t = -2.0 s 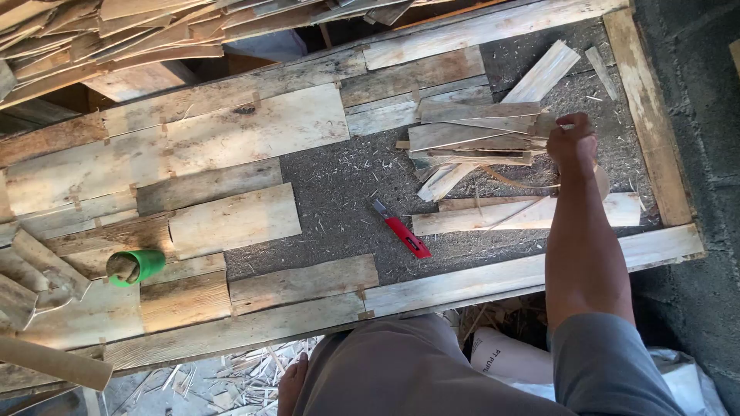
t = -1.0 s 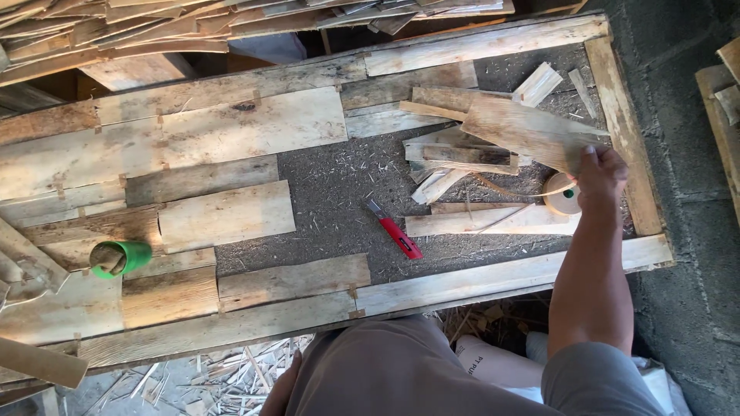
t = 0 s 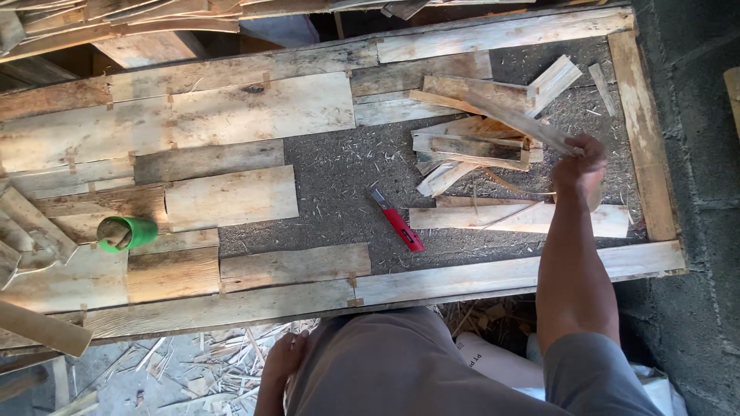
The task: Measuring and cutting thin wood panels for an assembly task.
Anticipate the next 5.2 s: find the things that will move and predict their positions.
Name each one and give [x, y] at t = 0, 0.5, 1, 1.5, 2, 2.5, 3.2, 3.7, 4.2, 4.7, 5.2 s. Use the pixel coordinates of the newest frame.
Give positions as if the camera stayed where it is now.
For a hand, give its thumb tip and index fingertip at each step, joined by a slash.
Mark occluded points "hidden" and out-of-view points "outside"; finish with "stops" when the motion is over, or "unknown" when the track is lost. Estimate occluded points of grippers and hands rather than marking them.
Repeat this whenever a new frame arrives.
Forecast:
narrow weathered veneer strip: [468, 146] [468, 146] [429, 136] [506, 78] [511, 93] stops
long split veneer strip: hidden hidden hidden [476, 144] [454, 133] [558, 88] [519, 112] [533, 113] stops
short pinkish veneer panel: hidden hidden hidden hidden hidden [486, 146] [486, 146] [483, 138] [505, 109] [517, 132] [517, 132]
pale rectangular veneer panel: hidden hidden hidden hidden [433, 139] [433, 139] [433, 139] [433, 139] [433, 139] [435, 135] [468, 117]
left hand: [306, 333]/[300, 341] [297, 346]/[300, 364] [298, 354]/[302, 369] [298, 357]/[302, 373] [299, 355]/[301, 370] [299, 355]/[303, 366] [300, 356]/[303, 368] [302, 356]/[304, 367] [302, 357]/[303, 371] [303, 358]/[305, 368] [304, 352]/[308, 363]
right hand: [577, 148]/[570, 142] [451, 156]/[450, 139] [430, 150]/[422, 127] [507, 97]/[511, 61] [456, 148]/[447, 116] [581, 60]/[594, 53] [568, 122]/[582, 124] [484, 157]/[500, 116] [478, 132]/[481, 100] [435, 139]/[417, 135] [475, 82]/[470, 87]

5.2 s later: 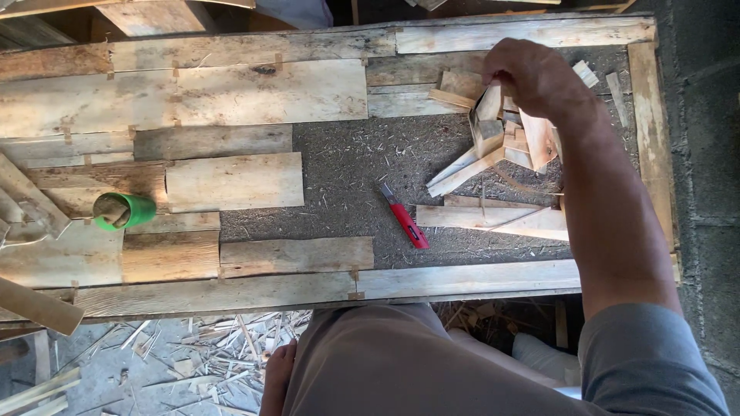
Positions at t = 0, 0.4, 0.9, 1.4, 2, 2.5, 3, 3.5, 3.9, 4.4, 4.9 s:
veneer panel with a large central knot: hidden hidden [467, 143] [467, 143] [475, 141] [373, 187] [248, 252] [205, 271] [197, 272] [151, 289] [129, 296]
pale rectangular veneer panel: [487, 113] [519, 88] [506, 125] [549, 96] [543, 90] stops
left hand: [293, 339]/[297, 350] [294, 336]/[296, 346] [291, 339]/[292, 349] [292, 344]/[295, 354] [294, 338]/[296, 346] [314, 266]/[319, 266] [273, 245]/[277, 246] [251, 259]/[257, 267] [243, 265]/[245, 270] [218, 253]/[235, 246] [236, 240]/[219, 222]
right hand: [492, 77]/[486, 82] [593, 67]/[585, 63] [544, 131]/[546, 132] [567, 140]/[569, 134] [532, 146]/[535, 146] [471, 182]/[476, 180] [385, 220]/[387, 218] [358, 232]/[361, 228] [346, 234]/[346, 230] [320, 237]/[319, 234] [287, 261]/[288, 247]

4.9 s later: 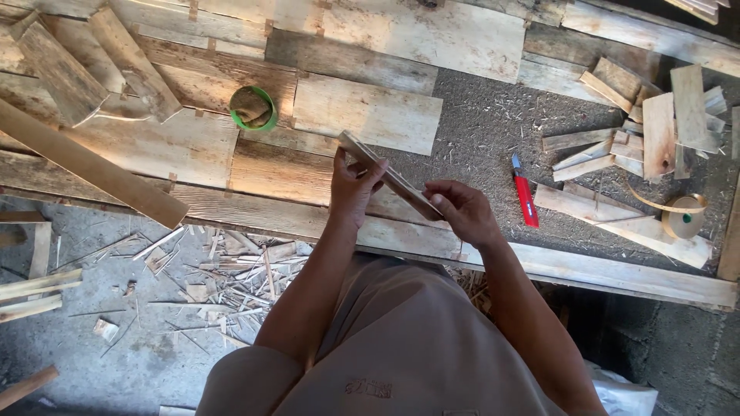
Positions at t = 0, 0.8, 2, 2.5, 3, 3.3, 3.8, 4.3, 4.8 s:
veneer panel with a large central knot: [391, 177] [439, 153] [520, 132] [523, 165] [481, 184] [497, 183] [514, 180] [497, 167] [464, 154]
thin wood sliver: hidden hidden [510, 144] [522, 226] [665, 184] [649, 144] [647, 128] stops
left hand: [383, 163]/[346, 143] [417, 175]/[416, 170] [454, 163]/[452, 155] [446, 190]/[443, 179] [419, 201]/[420, 190] [426, 200]/[428, 185] [428, 198]/[435, 184] [413, 170]/[414, 157] [379, 170]/[380, 156]
right hand: [436, 198]/[429, 185] [452, 189]/[451, 187] [513, 185]/[510, 180] [534, 158]/[526, 161] [573, 166]/[557, 163] [564, 142]/[554, 141] [503, 158]/[499, 166] [502, 168]/[494, 167] [499, 169]/[490, 169]

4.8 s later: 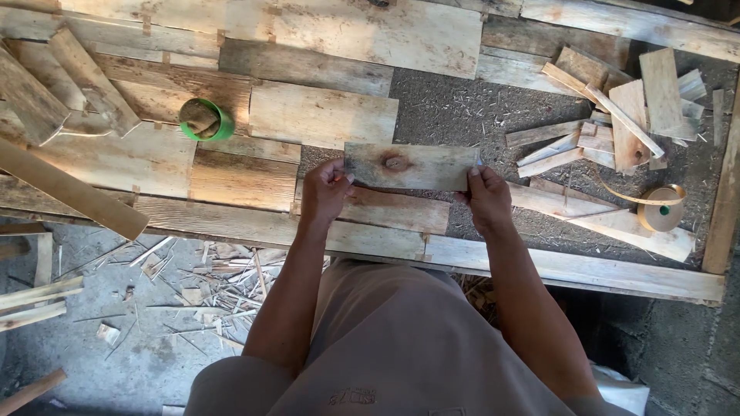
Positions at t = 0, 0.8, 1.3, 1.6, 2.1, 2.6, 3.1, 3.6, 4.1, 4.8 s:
veneer panel with a large central knot: [410, 166] [393, 161] [428, 153] [388, 164] [377, 163] [368, 169] [366, 170] stops
left hand: [351, 176]/[351, 162] [350, 188]/[346, 176] [351, 178]/[342, 163] [327, 176]/[322, 160] [288, 169]/[286, 164] [339, 221]/[326, 191] stops
right hand: [472, 169]/[463, 169] [384, 206]/[397, 164] [449, 169]/[448, 162] [438, 175]/[445, 166] [432, 177]/[432, 175] [419, 177]/[421, 176] [418, 178]/[420, 176] [416, 179]/[418, 178] stops

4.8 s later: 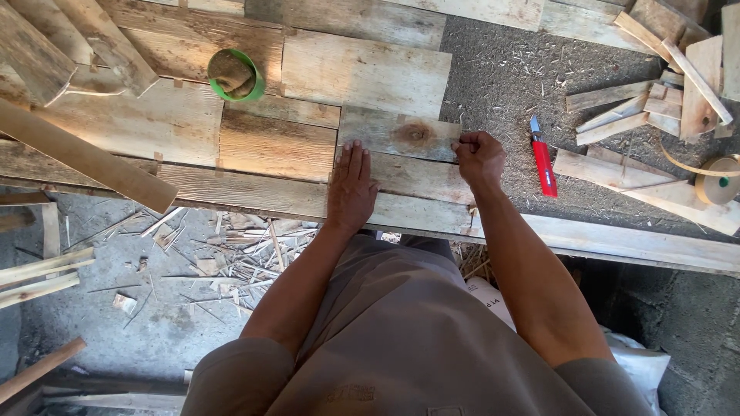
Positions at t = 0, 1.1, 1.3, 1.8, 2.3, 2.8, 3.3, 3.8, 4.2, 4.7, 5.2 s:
veneer panel with a large central knot: [399, 134] [519, 88] [544, 115] [473, 133] [478, 132] [472, 113] [457, 119] [440, 136] [405, 133] stops
right hand: [455, 146]/[463, 142] [565, 129]/[564, 131] [538, 118]/[544, 122] [479, 139]/[501, 115] [514, 133]/[548, 102] [535, 127]/[538, 121] [523, 142]/[516, 137] [492, 151]/[497, 139] [459, 141]/[463, 132] [456, 144]/[461, 137] [455, 142]/[462, 139]

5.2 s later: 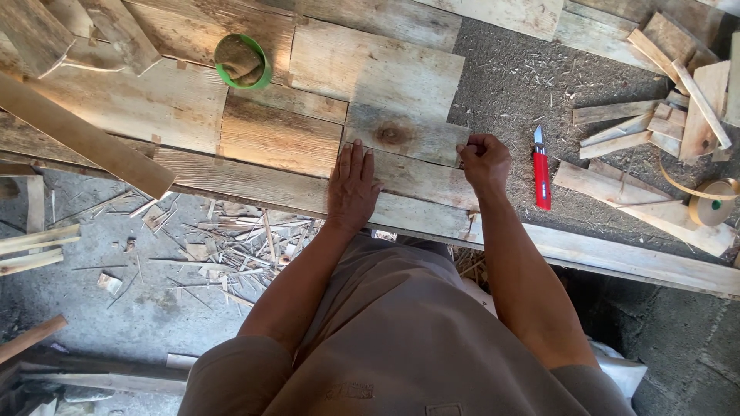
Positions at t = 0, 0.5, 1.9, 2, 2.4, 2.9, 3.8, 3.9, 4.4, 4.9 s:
red utility knife: [541, 173] [541, 173] [541, 173] [541, 173] [541, 173] [541, 173] [567, 121] [556, 110] [387, 101] [356, 92]
veneer panel with a large central knot: [407, 135] [407, 136] [407, 135] [406, 135] [407, 134] [404, 134] [409, 131] [410, 133] [392, 127] [386, 122]
left hand: [381, 187]/[368, 150] [381, 186]/[367, 151] [380, 185]/[367, 150] [380, 186]/[366, 147] [386, 176]/[374, 136] [401, 156]/[382, 133] [408, 151]/[378, 115] [409, 150]/[379, 114] [406, 147]/[374, 110] [406, 145]/[372, 109]
right hand: [461, 147]/[467, 144] [459, 147]/[468, 145] [462, 143]/[467, 147] [462, 144]/[468, 147] [462, 143]/[468, 146] [462, 143]/[465, 146] [521, 136]/[518, 132] [495, 130]/[491, 121] [399, 111]/[399, 105] [385, 104]/[380, 96]

